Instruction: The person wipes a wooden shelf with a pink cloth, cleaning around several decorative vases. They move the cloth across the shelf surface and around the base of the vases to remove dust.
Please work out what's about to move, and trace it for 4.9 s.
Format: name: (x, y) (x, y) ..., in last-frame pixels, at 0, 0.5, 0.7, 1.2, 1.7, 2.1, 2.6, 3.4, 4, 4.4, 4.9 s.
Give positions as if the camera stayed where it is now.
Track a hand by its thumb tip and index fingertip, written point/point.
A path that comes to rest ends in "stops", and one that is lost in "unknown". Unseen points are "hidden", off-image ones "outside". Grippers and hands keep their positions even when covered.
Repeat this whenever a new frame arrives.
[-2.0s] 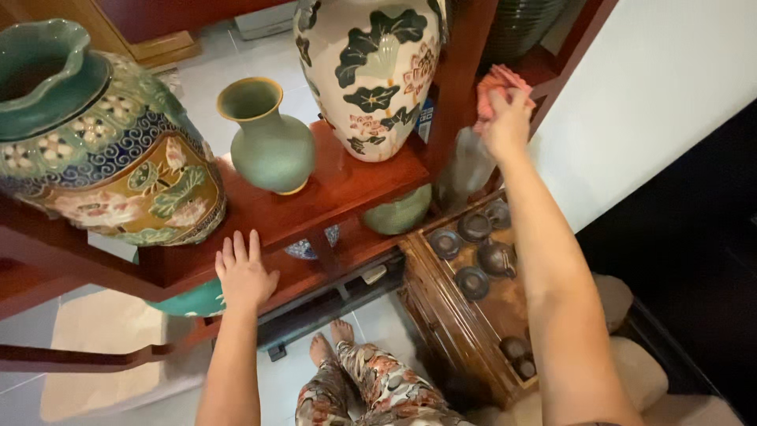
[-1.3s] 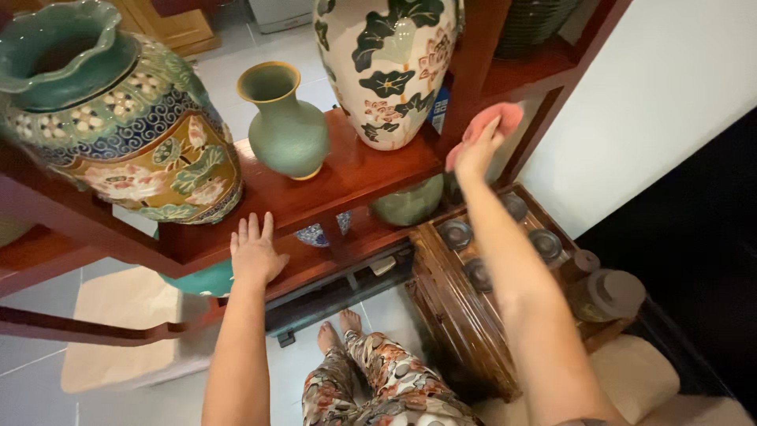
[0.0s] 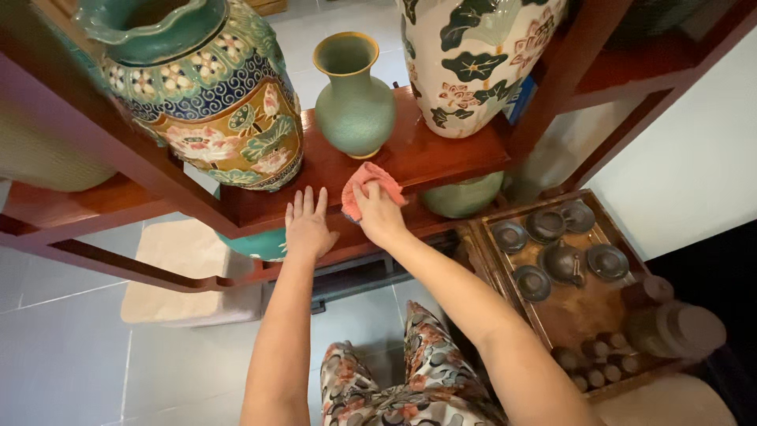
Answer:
pink cloth: (371, 188) (488, 159) (455, 164) (427, 169) (402, 180) (452, 163) (408, 179) (491, 152) (397, 234) (485, 191) (446, 211)
right hand: (364, 211)/(354, 183) (479, 178)/(479, 153) (443, 184)/(443, 161) (401, 188)/(406, 170) (387, 181)/(379, 171) (436, 188)/(441, 157) (393, 201)/(391, 175) (476, 172)/(483, 146) (401, 243)/(396, 225) (478, 181)/(497, 174) (436, 220)/(437, 217)

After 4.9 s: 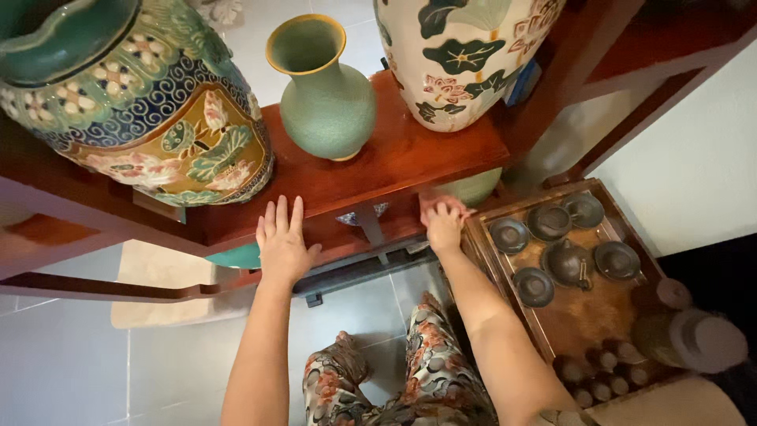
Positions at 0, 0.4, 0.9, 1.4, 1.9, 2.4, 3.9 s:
pink cloth: (440, 206) (472, 190) (416, 227) (559, 277) outside (755, 245) (581, 255)
right hand: (429, 217)/(431, 213) (435, 192)/(438, 195) (414, 233)/(418, 226) (564, 287)/(578, 262) outside (703, 257)/(721, 245) (609, 265)/(588, 242)

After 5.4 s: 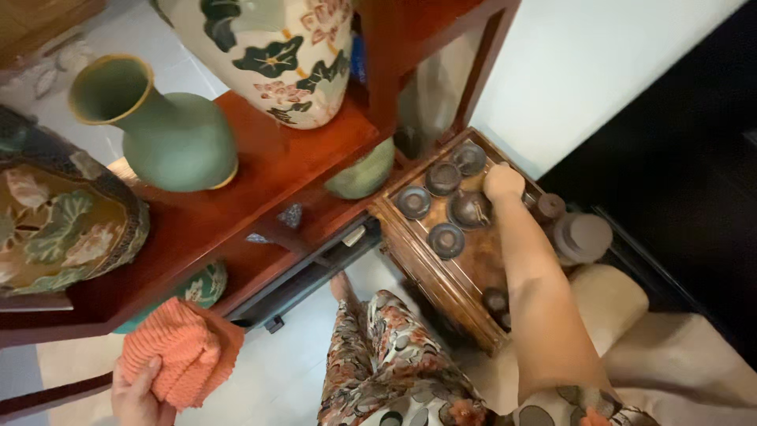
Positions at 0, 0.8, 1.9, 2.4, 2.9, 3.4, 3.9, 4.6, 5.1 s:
pink cloth: (181, 351) (142, 391) outside outside outside outside outside outside outside
left hand: (154, 359)/(142, 348) (117, 401)/(95, 388) outside outside outside outside outside outside outside
right hand: (494, 176)/(490, 179) (466, 171)/(460, 166) (242, 251)/(231, 202) (246, 253)/(228, 203) (252, 249)/(233, 202) stops

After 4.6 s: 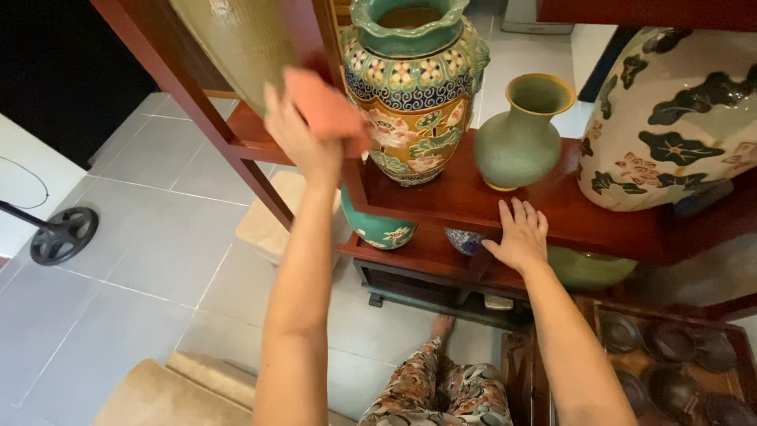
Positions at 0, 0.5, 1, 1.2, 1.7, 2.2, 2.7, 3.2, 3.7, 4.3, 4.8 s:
pink cloth: (324, 109) (331, 73) (340, 118) (326, 42) (360, 158) (347, 162) (338, 105) (367, 185) (366, 79) (400, 171) (405, 54)
left hand: (322, 95)/(288, 86) (347, 75)/(294, 65) (346, 113)/(299, 104) (349, 43)/(262, 19) (358, 161)/(334, 140) (340, 166)/(308, 148) (350, 112)/(311, 96) (371, 199)/(367, 180) (369, 108)/(364, 75) (397, 190)/(403, 168) (401, 85)/(414, 52)

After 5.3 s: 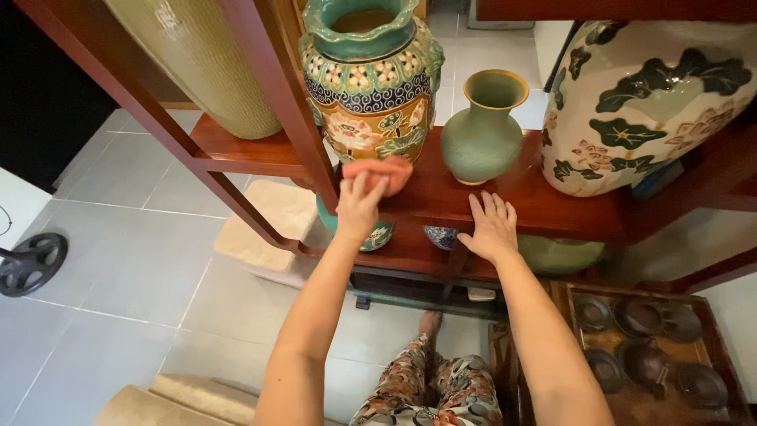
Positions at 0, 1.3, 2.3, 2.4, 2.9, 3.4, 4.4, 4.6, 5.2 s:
pink cloth: (377, 175) (402, 202) (439, 209) (454, 210) (375, 199) (450, 202) (438, 208) (483, 235) (487, 215)
left hand: (371, 191)/(385, 181) (410, 219)/(406, 207) (442, 229)/(443, 210) (461, 235)/(462, 210) (373, 213)/(375, 202) (464, 221)/(466, 202) (440, 230)/(447, 219) (477, 233)/(483, 206) (421, 231)/(422, 198)
right hand: (460, 235)/(471, 196) (459, 236)/(471, 197) (463, 239)/(474, 199) (466, 240)/(480, 200) (474, 243)/(482, 201) (485, 250)/(498, 208) (484, 247)/(498, 206) (503, 222)/(512, 206) (442, 227)/(445, 207)

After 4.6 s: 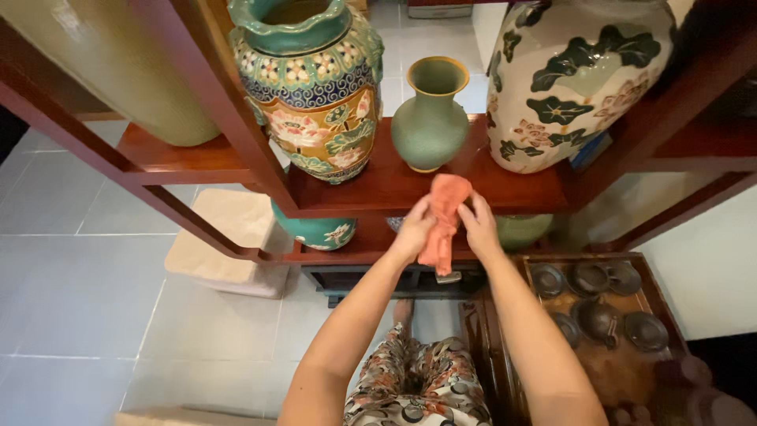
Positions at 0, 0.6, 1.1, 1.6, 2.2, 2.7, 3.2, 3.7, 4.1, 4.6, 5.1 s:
pink cloth: (444, 219) (446, 199) (492, 184) (425, 193) (557, 174) (588, 61) (589, 66) (529, 144) (574, 50) (528, 154) (633, 26)
left hand: (438, 218)/(441, 191) (384, 221)/(382, 189) (382, 229)/(381, 189) stops
right hand: (461, 204)/(468, 188) (404, 215)/(405, 196) (472, 188)/(480, 179) (407, 211)/(412, 194) (559, 179)/(559, 176) (571, 82)/(567, 51) (587, 88)/(580, 73) (495, 153)/(495, 152) (529, 62)/(532, 50) (494, 165)/(494, 163) (613, 55)/(626, 22)

